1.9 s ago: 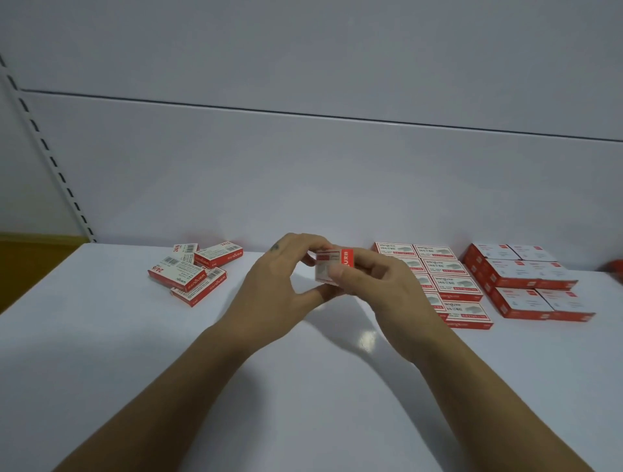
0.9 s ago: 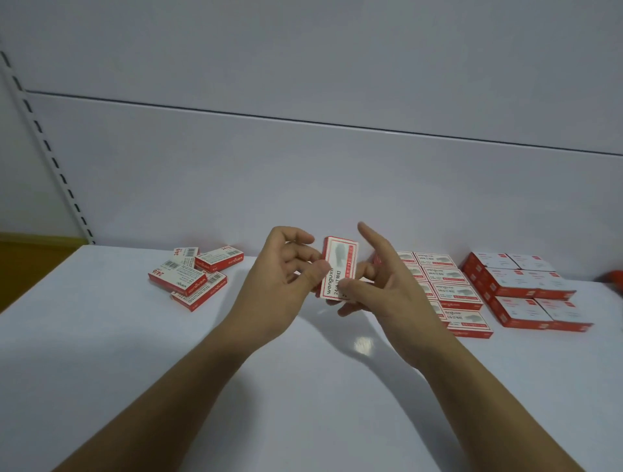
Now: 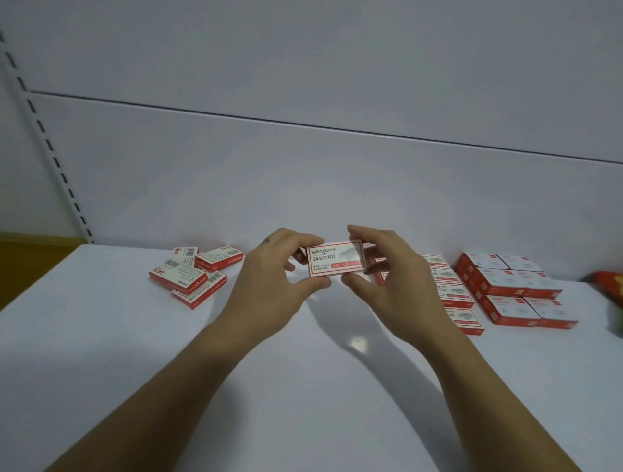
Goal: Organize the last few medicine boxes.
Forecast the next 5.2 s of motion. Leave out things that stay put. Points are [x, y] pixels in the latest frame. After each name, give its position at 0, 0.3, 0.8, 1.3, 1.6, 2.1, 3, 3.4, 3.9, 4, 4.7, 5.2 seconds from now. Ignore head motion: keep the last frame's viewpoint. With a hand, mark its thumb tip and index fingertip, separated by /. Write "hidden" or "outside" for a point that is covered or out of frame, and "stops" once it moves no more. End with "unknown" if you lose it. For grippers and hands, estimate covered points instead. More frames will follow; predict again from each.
small red and white box: [336, 258] [349, 263] [446, 282] [464, 311] stops
small red and white box: [178, 276] [178, 276] [178, 276] [178, 276] [178, 276] [178, 276] [181, 275] [174, 269] [250, 255] [269, 258] [363, 258] [449, 288]
left hand: [331, 278]/[324, 238] [343, 285]/[336, 246] [426, 311]/[413, 265] [419, 318]/[411, 295] [414, 315]/[409, 291] [422, 325]/[410, 280] [211, 274]/[151, 270] [197, 267]/[143, 274] [253, 274]/[251, 253] [269, 278]/[271, 255] [381, 279]/[372, 245] [464, 310]/[457, 275]
right hand: [342, 275]/[346, 227] [354, 280]/[350, 236] [455, 296]/[443, 264] [472, 320]/[459, 294] [471, 318]/[454, 305] [444, 323]/[437, 285] [268, 315]/[259, 279] [269, 320]/[265, 296] [289, 269]/[292, 246] [299, 261]/[292, 250] [388, 255]/[381, 243] [481, 288]/[487, 271]

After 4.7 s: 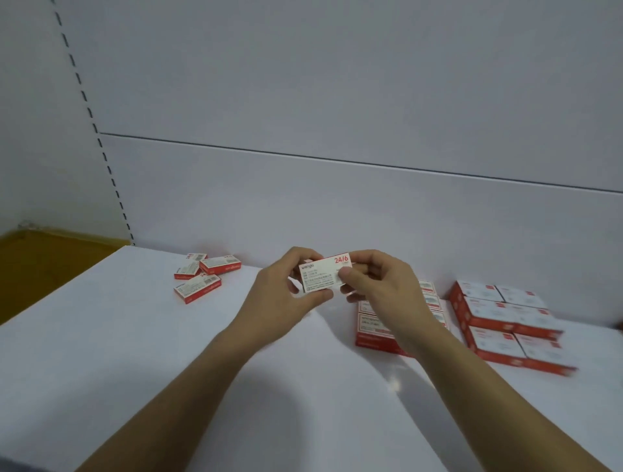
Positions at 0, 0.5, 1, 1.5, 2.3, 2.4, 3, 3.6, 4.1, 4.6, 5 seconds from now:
small red and white box: [326, 273] [412, 312] [413, 322] [413, 330] [415, 321] [413, 319] [427, 320] [391, 350] [383, 360] stops
left hand: [334, 293]/[325, 261] [416, 334]/[410, 297] [413, 342]/[412, 308] [425, 348]/[421, 310] [411, 341]/[409, 300] [413, 335]/[406, 285] [428, 352]/[420, 304] [376, 341]/[377, 324] [372, 354]/[358, 323] [372, 372]/[363, 330] [379, 369]/[367, 324]
right hand: [343, 271]/[340, 260] [438, 314]/[443, 297] [405, 340]/[428, 290] [411, 351]/[418, 305] [439, 322]/[432, 303] [437, 322]/[433, 314] [431, 321]/[417, 293] [396, 368]/[394, 328] [386, 364]/[384, 338] [393, 365]/[387, 349] [386, 366]/[386, 349]

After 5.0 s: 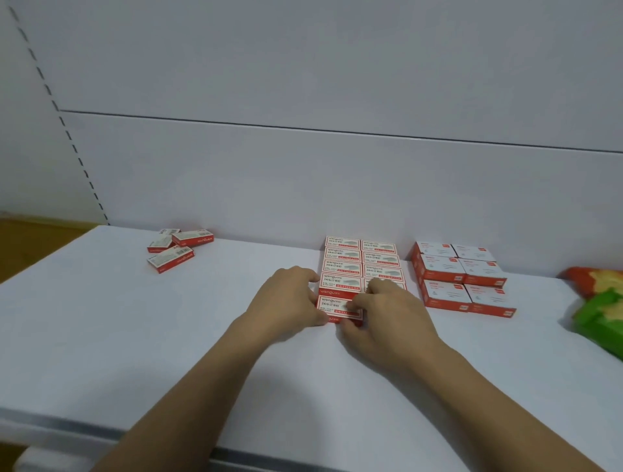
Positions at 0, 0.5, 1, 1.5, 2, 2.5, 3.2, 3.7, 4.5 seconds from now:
small red and white box: [170, 258] [170, 258] [178, 259] [175, 265] [235, 231] [326, 236] [340, 253] [340, 252] [345, 248]
left hand: [335, 317]/[327, 280] [232, 277]/[223, 251] [137, 268]/[128, 238] [140, 272]/[143, 237] [216, 240]/[212, 222] [312, 251]/[315, 225] [343, 267]/[334, 239] [337, 269]/[332, 240] [347, 261]/[340, 233]
right hand: [339, 312]/[343, 300] [260, 275]/[268, 233] [152, 269]/[171, 253] [138, 269]/[166, 255] [204, 234]/[233, 231] [343, 233]/[341, 217] [358, 250]/[362, 229] [323, 260]/[357, 219] [342, 245]/[337, 238]

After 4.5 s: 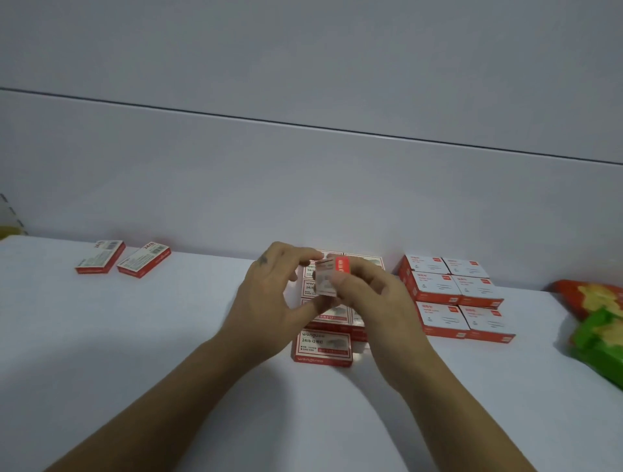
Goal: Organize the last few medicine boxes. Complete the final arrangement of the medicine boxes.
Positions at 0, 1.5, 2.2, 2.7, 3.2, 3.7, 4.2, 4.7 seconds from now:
small red and white box: [332, 274] [339, 271] [361, 295] [381, 355] [379, 354] [371, 352] stops
left hand: [335, 295]/[326, 257] [339, 299]/[328, 254] [345, 321]/[339, 266] [340, 355]/[330, 285] [337, 355]/[331, 288] [315, 335]/[306, 275] [166, 292]/[152, 247] [159, 266]/[137, 244]
right hand: [331, 277]/[322, 263] [353, 262]/[337, 260] [362, 310]/[355, 269] [380, 371]/[376, 349] [377, 369]/[367, 355] [338, 350]/[345, 286] [191, 310]/[205, 258] [175, 301]/[194, 261]

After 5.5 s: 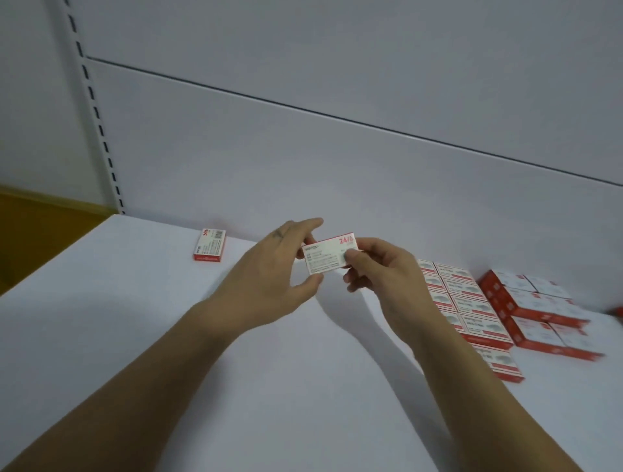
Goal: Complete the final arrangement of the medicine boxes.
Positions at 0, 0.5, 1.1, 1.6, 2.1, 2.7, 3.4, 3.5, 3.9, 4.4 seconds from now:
small red and white box: [330, 253] [343, 277] [347, 279] [348, 278] [344, 270] [346, 275] [347, 269] [349, 269] [363, 277] [453, 338]
left hand: [327, 276]/[324, 214] [344, 295]/[342, 264] [354, 304]/[350, 263] [354, 299]/[349, 264] [348, 289]/[340, 255] [333, 271]/[334, 261] [342, 288]/[336, 248] [342, 288]/[336, 252] [360, 299]/[350, 260] [394, 349]/[394, 305]
right hand: [351, 254]/[341, 247] [358, 276]/[356, 262] [324, 293]/[352, 262] [347, 281]/[340, 265] [365, 276]/[356, 258] [337, 288]/[340, 265] [368, 276]/[364, 259] [356, 280]/[367, 242] [360, 293]/[363, 253] [460, 355]/[451, 325]

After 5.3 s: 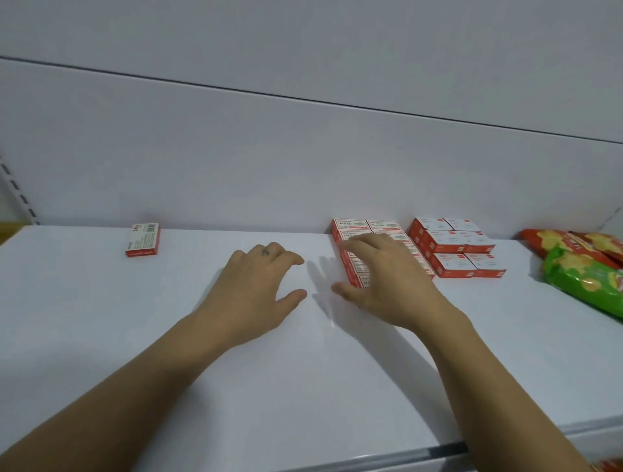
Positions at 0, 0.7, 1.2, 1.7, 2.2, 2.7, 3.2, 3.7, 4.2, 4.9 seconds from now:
small red and white box: [143, 239] [139, 236] [159, 234] [270, 243] [271, 239] [272, 236] [274, 242] [277, 241] [275, 240] [279, 249]
left hand: [306, 284]/[303, 253] [168, 247]/[118, 232] [160, 245]/[146, 238] [263, 261]/[261, 232] [268, 258]/[261, 230] [273, 255]/[262, 229] [274, 265]/[272, 235] [285, 259]/[277, 226] [279, 258]/[265, 225] [264, 237]/[261, 215]
right hand: [333, 282]/[337, 236] [224, 263]/[230, 228] [230, 262]/[236, 230] [280, 232]/[272, 221] [279, 243]/[292, 216] [285, 237]/[294, 210] [255, 256]/[288, 212] [268, 247]/[267, 229] [296, 237]/[286, 221] [280, 262]/[270, 218]

